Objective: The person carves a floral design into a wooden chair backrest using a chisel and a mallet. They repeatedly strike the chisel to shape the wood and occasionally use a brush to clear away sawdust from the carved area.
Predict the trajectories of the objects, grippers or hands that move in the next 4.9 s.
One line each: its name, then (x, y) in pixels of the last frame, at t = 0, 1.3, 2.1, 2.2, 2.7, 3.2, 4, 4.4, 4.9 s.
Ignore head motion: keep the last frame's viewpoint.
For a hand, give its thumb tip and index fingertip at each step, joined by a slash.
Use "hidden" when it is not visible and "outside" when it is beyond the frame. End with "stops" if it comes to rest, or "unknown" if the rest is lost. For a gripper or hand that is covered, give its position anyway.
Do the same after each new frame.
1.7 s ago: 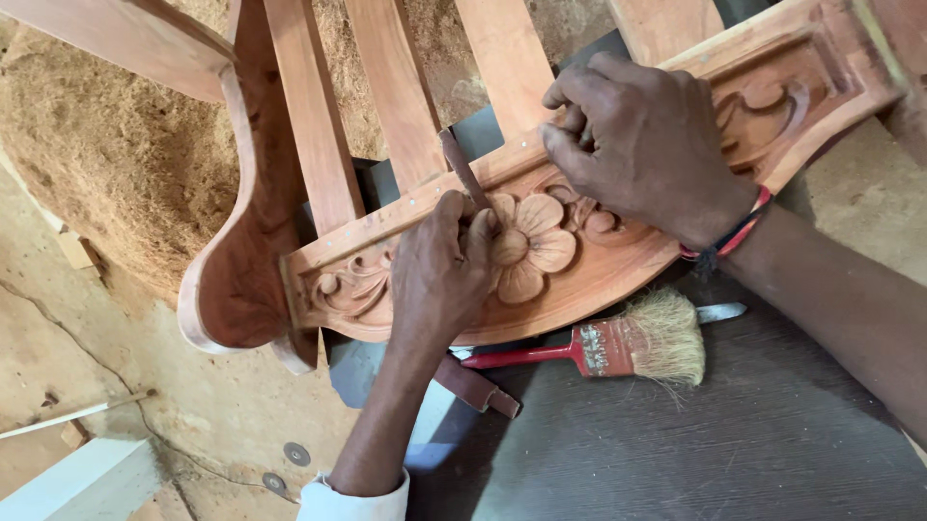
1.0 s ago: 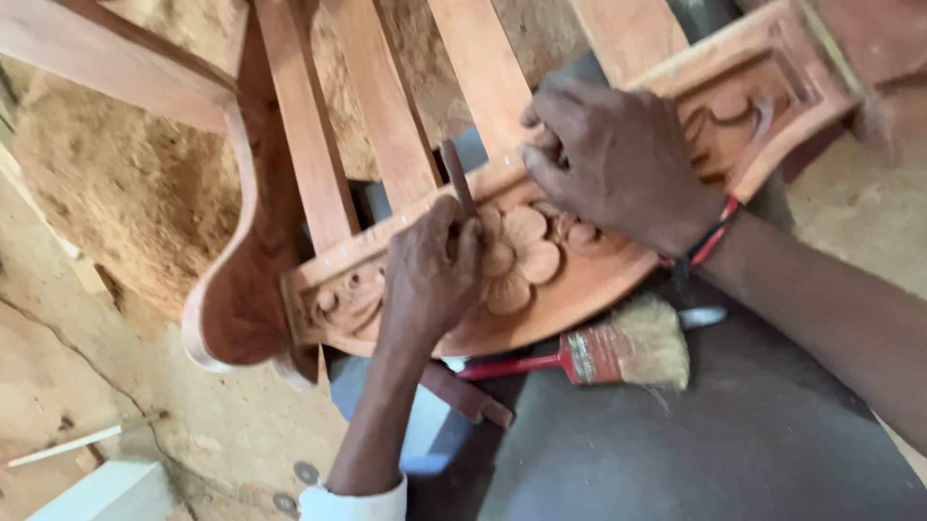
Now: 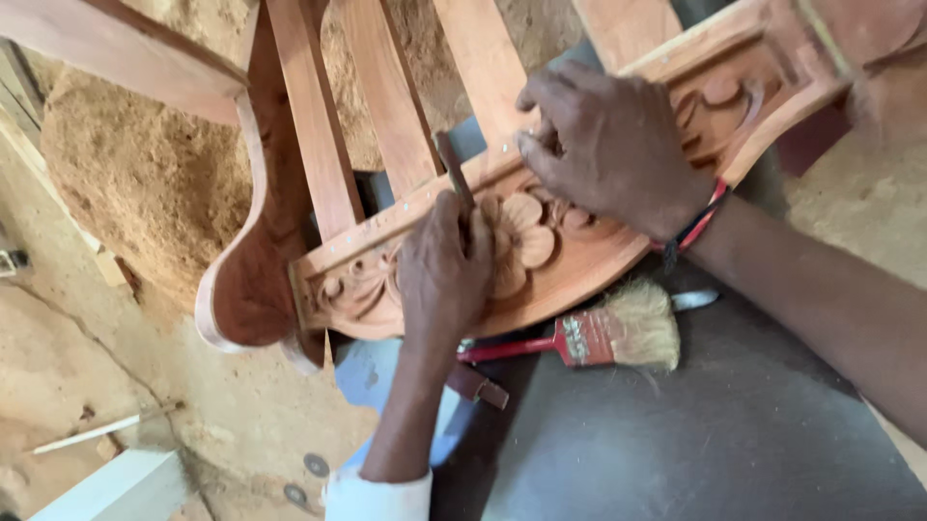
folded maroon sandpaper strip with green backing: (458, 178) (449, 186) (449, 177) (448, 180) (446, 175) (451, 187) (444, 194) (445, 180) (443, 188)
left hand: (481, 209)/(463, 223) (467, 226)/(458, 243) (465, 214)/(454, 234) (467, 219)/(456, 233) (466, 214)/(455, 230) (472, 220)/(458, 233) (470, 228)/(457, 241) (466, 219)/(452, 236) (466, 218)/(453, 237)
right hand: (522, 139)/(535, 109) (527, 135)/(541, 120) (529, 141)/(539, 124) (523, 146)/(534, 128) (522, 142)/(537, 116) (522, 141)/(534, 112) (515, 146)/(532, 118) (518, 148)/(533, 119) (510, 148)/(523, 115)

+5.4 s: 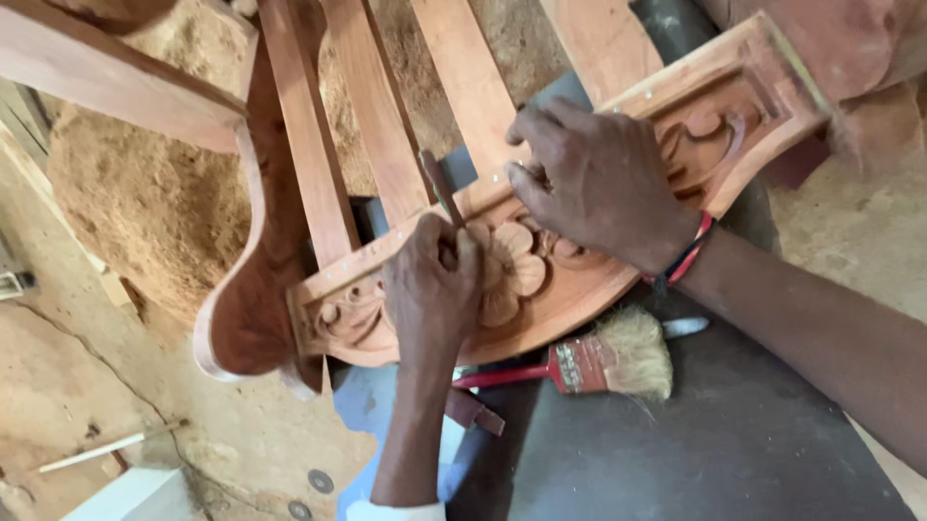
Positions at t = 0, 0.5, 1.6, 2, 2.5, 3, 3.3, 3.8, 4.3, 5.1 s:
folded maroon sandpaper strip with green backing: (445, 195) (448, 197) (471, 191) (473, 183) (470, 186) (469, 189) (464, 187) (464, 196) (460, 175) (467, 196)
left hand: (467, 231)/(456, 252) (472, 232)/(457, 250) (479, 237)/(471, 240) (481, 230)/(469, 236) (479, 230)/(474, 237) (476, 230)/(467, 241) (471, 228)/(460, 241) (477, 237)/(472, 244) (472, 212)/(458, 231) (481, 233)/(467, 247)

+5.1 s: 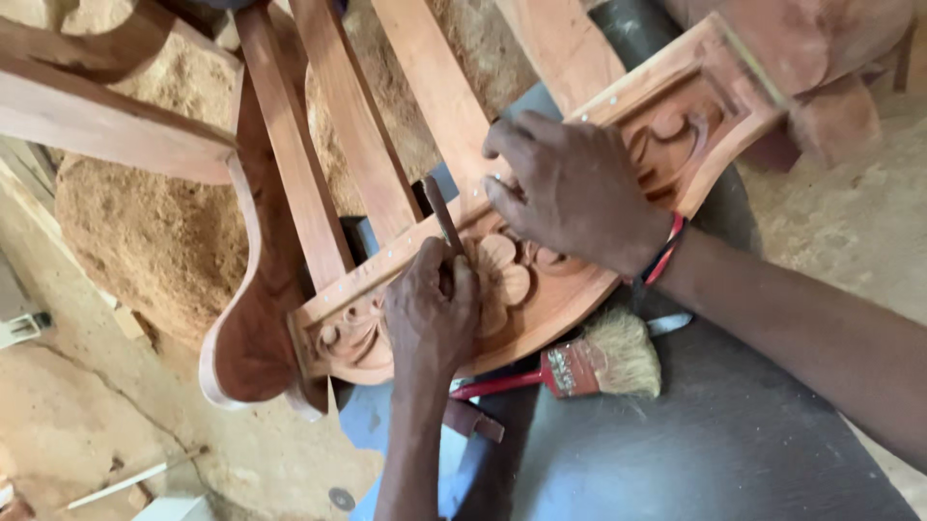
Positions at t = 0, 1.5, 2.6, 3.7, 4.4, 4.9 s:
folded maroon sandpaper strip with green backing: (445, 221) (394, 191) (478, 177) (469, 148) (454, 159) (450, 152)
left hand: (460, 256)/(448, 270) (427, 228)/(423, 245) (401, 262)/(371, 238) (398, 267)/(372, 239) (402, 267)/(372, 234) (406, 270)/(370, 238)
right hand: (486, 182)/(499, 150) (497, 158)/(515, 153) (494, 212)/(508, 214) (493, 192)/(512, 207) (475, 194)/(492, 206) (475, 194)/(496, 205)

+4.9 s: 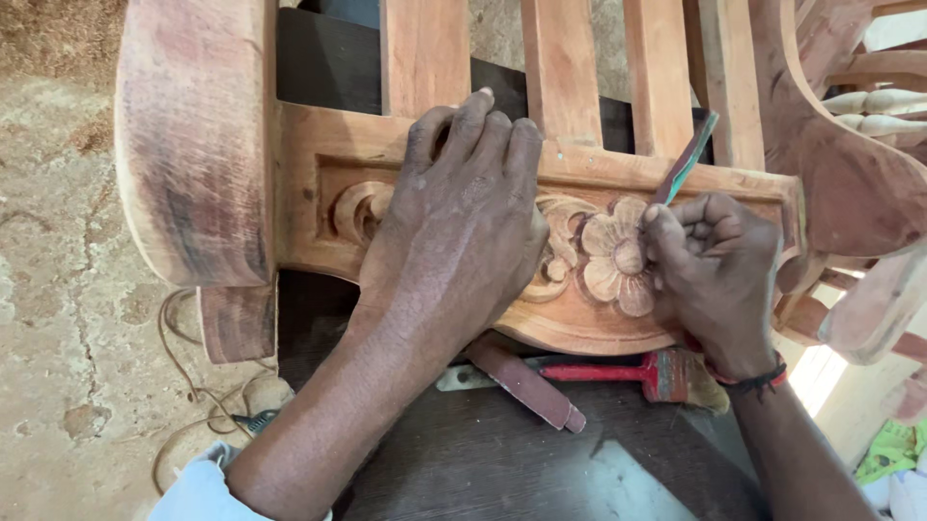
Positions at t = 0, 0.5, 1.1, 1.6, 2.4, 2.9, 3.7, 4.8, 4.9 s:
folded maroon sandpaper strip with green backing: (682, 168) (672, 165) (668, 173) (652, 152) (643, 163) (645, 157) (648, 172) (635, 168) (632, 153)
left hand: (529, 215)/(512, 133) (530, 208)/(512, 133) (519, 198)/(505, 128) (531, 203)/(509, 120) (520, 206)/(504, 132) (522, 203)/(505, 122) (526, 211)/(504, 133) (535, 206)/(505, 121) (535, 210)/(504, 123)
right hand: (652, 211)/(657, 233) (651, 207)/(654, 228) (650, 212)/(651, 230) (643, 203)/(648, 217) (642, 209)/(645, 225) (640, 201)/(645, 220) (647, 215)/(651, 228) (638, 214)/(651, 224) (639, 210)/(651, 220)

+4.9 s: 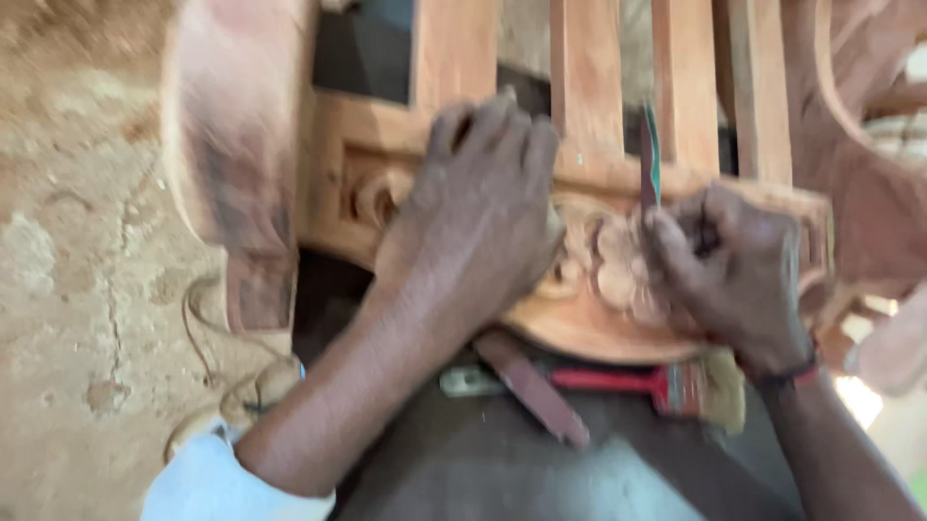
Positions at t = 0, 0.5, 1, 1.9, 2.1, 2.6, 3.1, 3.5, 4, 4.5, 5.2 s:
folded maroon sandpaper strip with green backing: (650, 165) (652, 176) (656, 170) (654, 174) (662, 160) (782, 172) (747, 185) (733, 191) (710, 189) (599, 182) (588, 160)
left hand: (554, 211)/(529, 129) (547, 197)/(527, 124) (550, 204)/(531, 121) (557, 200)/(537, 116) (556, 204)/(537, 138) (539, 206)/(533, 123) (555, 198)/(571, 147) (550, 191)/(568, 153) (545, 200)/(539, 174) (553, 205)/(530, 176) (549, 210)/(532, 167)
right hand: (655, 220)/(666, 230) (651, 214)/(660, 226) (654, 214)/(666, 226) (651, 215)/(666, 229) (659, 214)/(670, 227) (749, 210)/(739, 230) (721, 228)/(722, 234) (711, 221)/(713, 232) (697, 221)/(695, 227) (612, 224)/(618, 226) (606, 215)/(614, 219)

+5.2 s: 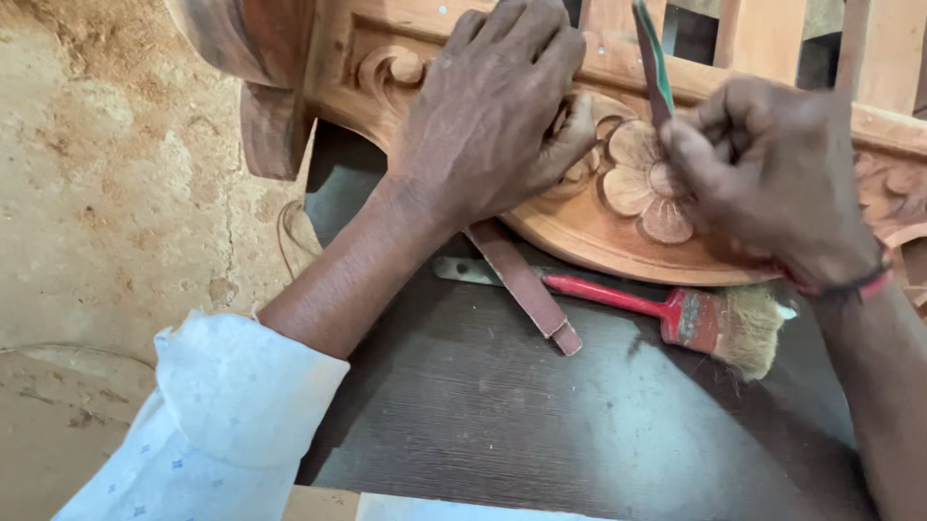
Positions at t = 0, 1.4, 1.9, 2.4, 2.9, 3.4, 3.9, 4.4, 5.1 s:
folded maroon sandpaper strip with green backing: (655, 69) (644, 83) (659, 73) (630, 97) (635, 89) (642, 88) (652, 74) (638, 75) (630, 77)
left hand: (587, 114)/(564, 64) (594, 126)/(568, 66) (577, 98)/(551, 58) (575, 97)/(556, 56) (577, 100)/(559, 52) (587, 104)/(563, 41) (588, 108)/(562, 45) (582, 114)/(553, 63) (589, 112)/(569, 64)
right hand: (676, 134)/(691, 141) (678, 130)/(697, 139) (676, 121)/(680, 119) (659, 142)/(681, 142) (660, 137)/(682, 139) (664, 134)/(687, 134) (666, 122)/(689, 124) (662, 132)/(686, 133) (665, 133)/(689, 137)

